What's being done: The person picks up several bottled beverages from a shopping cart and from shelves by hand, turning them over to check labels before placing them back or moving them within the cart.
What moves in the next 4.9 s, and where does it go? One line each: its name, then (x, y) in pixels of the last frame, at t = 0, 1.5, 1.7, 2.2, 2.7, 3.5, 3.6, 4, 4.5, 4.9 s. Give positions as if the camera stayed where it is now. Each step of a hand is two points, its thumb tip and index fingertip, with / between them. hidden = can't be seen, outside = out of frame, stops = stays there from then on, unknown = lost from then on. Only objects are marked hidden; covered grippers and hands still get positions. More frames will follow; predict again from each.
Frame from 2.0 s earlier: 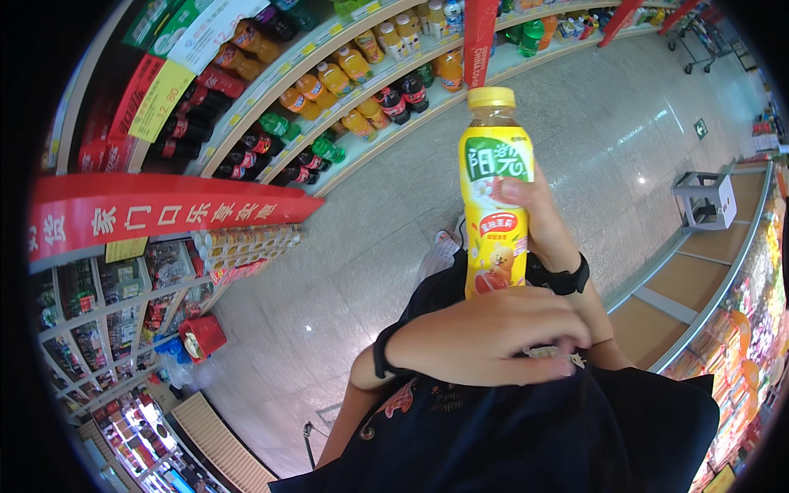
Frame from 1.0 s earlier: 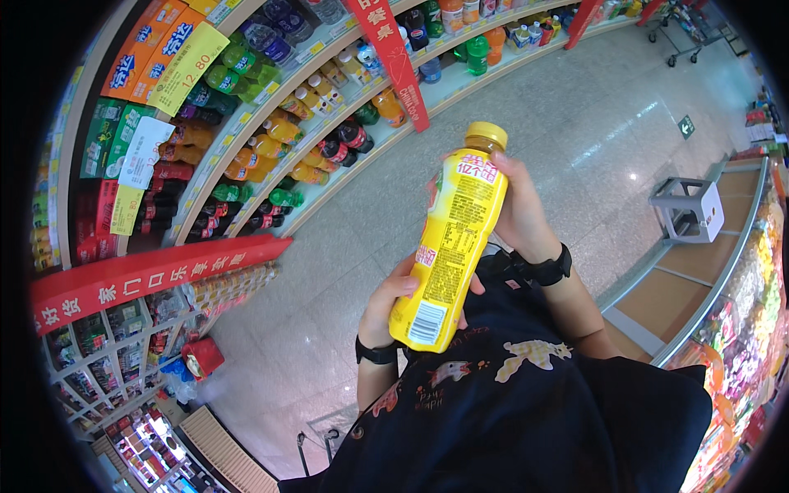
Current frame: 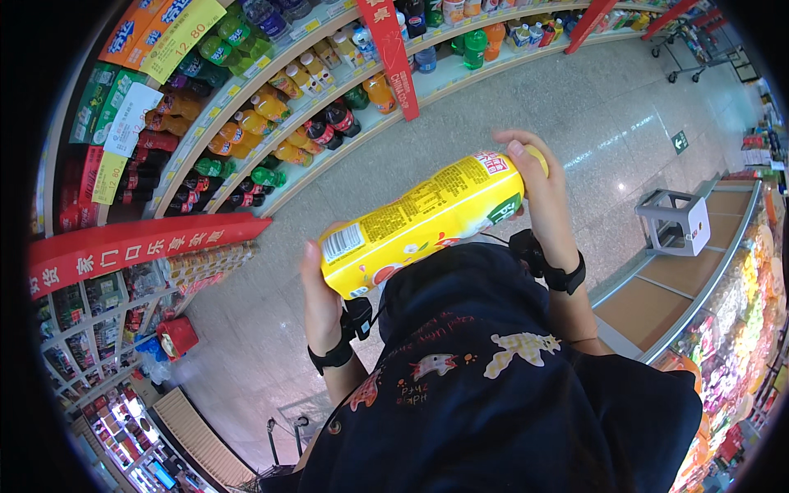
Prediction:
yellow grapefruit tea bottle: (429, 216) (445, 239) (450, 233) (446, 212) (437, 203) (336, 149) (321, 137) (284, 114) (289, 107) hidden
left hand: (305, 242)/(347, 223) (384, 317)/(389, 251) (386, 320)/(390, 247) (439, 335)/(414, 259) (463, 324)/(414, 247) (327, 160)/(302, 132) (314, 141)/(294, 124) (291, 113)/(274, 109) (295, 104)/(282, 100) (301, 90)/(301, 91)
right hand: (509, 149)/(502, 141) (522, 151)/(510, 135) (543, 165)/(521, 133) (457, 231)/(444, 177) (431, 250)/(423, 184) (358, 177)/(348, 128) (345, 162)/(333, 121) (296, 124)/(291, 99) (296, 110)/(296, 92) (308, 115)/(309, 100)

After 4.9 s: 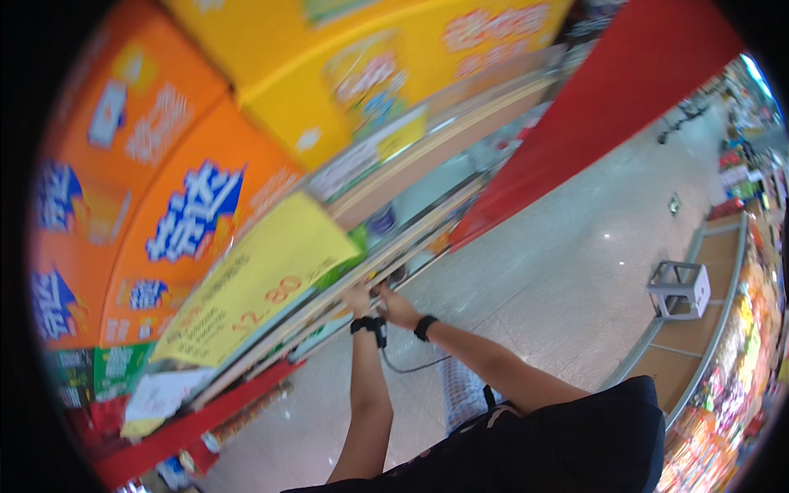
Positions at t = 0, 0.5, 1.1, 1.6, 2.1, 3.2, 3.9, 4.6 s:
left hand: (359, 274)/(355, 273) (391, 277)/(383, 276) (671, 217)/(669, 216) (735, 145)/(736, 146) (729, 99)/(729, 99) (714, 48)/(713, 45) (721, 49)/(720, 48) (694, 48)/(693, 49)
right hand: (374, 309)/(371, 287) (523, 266)/(522, 263) (652, 280)/(648, 279) (661, 299)/(658, 299) (686, 260)/(683, 261) (724, 127)/(723, 128) (728, 98)/(726, 98) (707, 64)/(703, 63)

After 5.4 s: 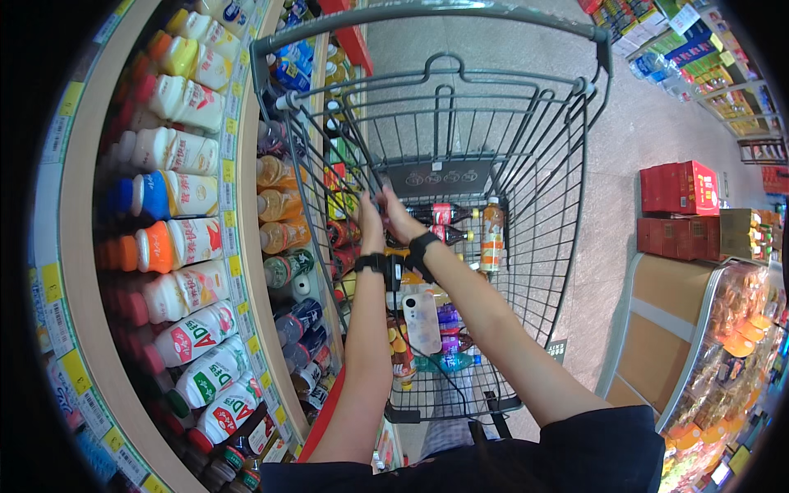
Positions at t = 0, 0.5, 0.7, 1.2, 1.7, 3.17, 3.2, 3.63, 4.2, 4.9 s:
purple and white sparkling water bottle with black cap: (381, 206) (437, 252) (527, 323) outside outside outside outside outside outside outside
left hand: (362, 194)/(374, 200) (443, 263)/(439, 248) (548, 347)/(542, 329) outside outside outside outside outside outside outside
right hand: (383, 186)/(368, 198) (479, 233)/(437, 227) (598, 342)/(556, 305) outside outside outside outside outside outside outside

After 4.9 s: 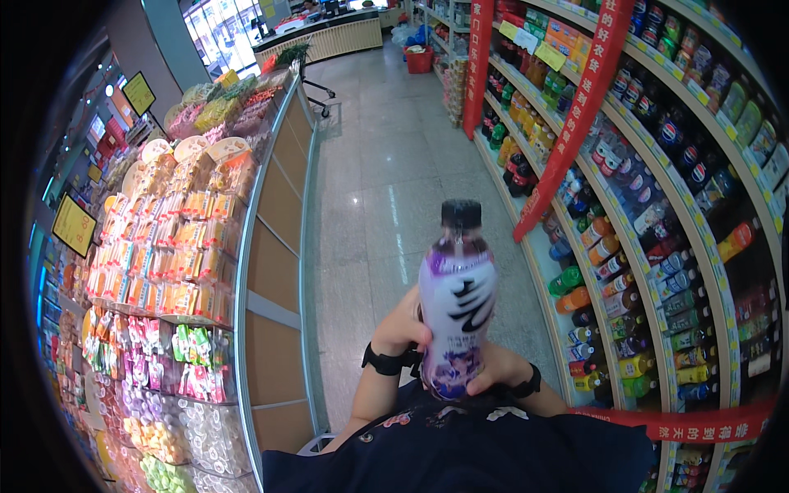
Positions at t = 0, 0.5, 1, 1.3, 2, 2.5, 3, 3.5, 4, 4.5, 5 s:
purple and white sparkling water bottle with black cap: (456, 308) (413, 242) (405, 139) (424, 123) (427, 52) (408, 38) (412, 24) (416, 18) (410, 12) (411, 6) (414, 5)
left hand: (427, 335)/(466, 275) (407, 276)/(395, 203) (395, 154)/(398, 119) (404, 125)/(424, 114) (420, 53)/(427, 52) (411, 38)/(415, 37) (414, 23)/(420, 23) (412, 19)/(415, 20) (405, 7)/(415, 14) (409, 2)/(414, 8) (415, 3)/(411, 6)
right hand: (472, 392)/(431, 356) (429, 286)/(404, 257) (414, 166)/(388, 150) (436, 145)/(407, 151) (435, 57)/(426, 68) (426, 32)/(408, 50) (426, 19)/(413, 34) (418, 16)/(415, 24) (416, 11)/(407, 19) (419, 5)/(411, 12) (418, 5)/(416, 10)

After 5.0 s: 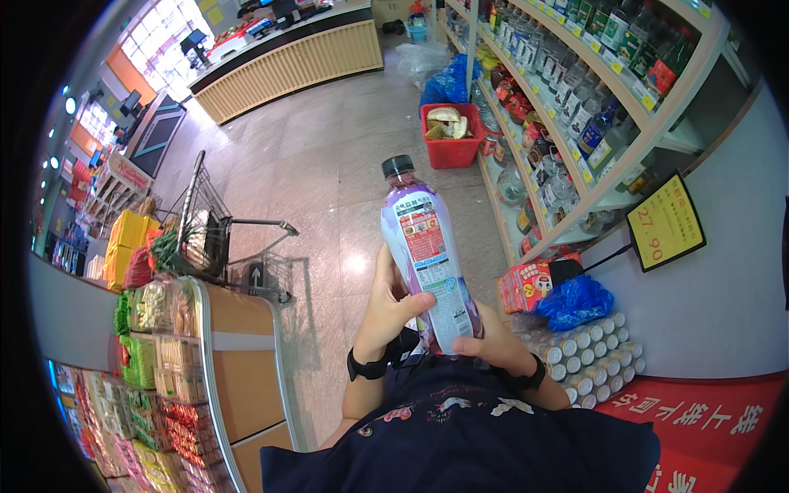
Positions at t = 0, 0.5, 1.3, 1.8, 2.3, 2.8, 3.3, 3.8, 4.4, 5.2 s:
purple and white sparkling water bottle with black cap: (428, 261) (435, 154) (363, 179) (478, 208) (530, 288) (546, 420) (536, 492) outside outside hidden
left hand: (436, 297)/(407, 232) (423, 156)/(433, 143) (398, 175)/(316, 187) (526, 176)/(450, 233) (572, 245)/(527, 329) (605, 391)/(527, 462) (586, 469)/outside outside outside unknown
right hand: (456, 341)/(439, 303) (458, 197)/(429, 196) (408, 165)/(375, 209) (511, 177)/(484, 236) (544, 240)/(507, 313) (574, 382)/(546, 434) (555, 449)/(545, 474) outside outside outside

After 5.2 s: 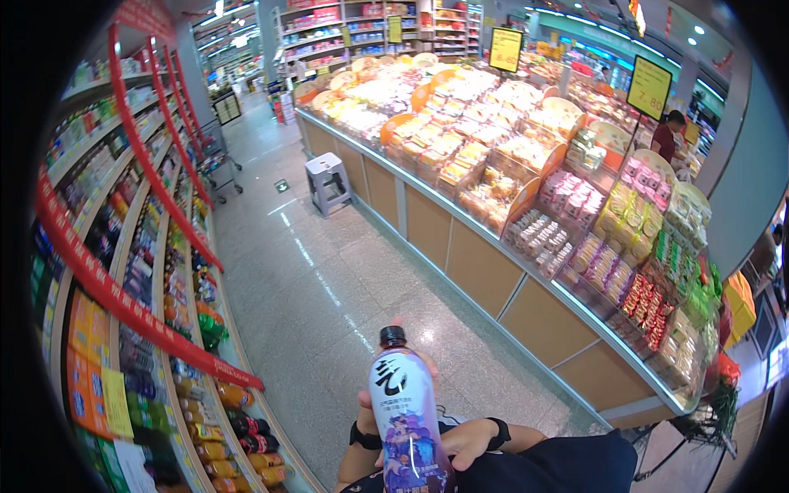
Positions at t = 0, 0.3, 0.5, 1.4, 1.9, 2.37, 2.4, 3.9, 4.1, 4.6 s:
purple and white sparkling water bottle with black cap: (406, 417) (357, 352) (325, 325) (259, 218) (216, 215) (208, 210) (207, 207) (211, 147) (210, 147) (214, 137)
left hand: (359, 401)/(396, 324) (312, 336)/(336, 275) (285, 308)/(300, 261) (237, 215)/(250, 209) (204, 208)/(201, 211) (202, 209)/(197, 217) (202, 206)/(196, 214) (206, 143)/(209, 143) (205, 143)/(207, 144) (209, 133)/(209, 136)
right hand: (458, 466)/(403, 474) (409, 405)/(366, 419) (373, 362)/(337, 385) (273, 209)/(261, 240) (226, 209)/(225, 228) (214, 198)/(213, 214) (214, 197)/(212, 212) (214, 152)/(215, 151) (213, 150)/(213, 150) (216, 139)/(215, 141)

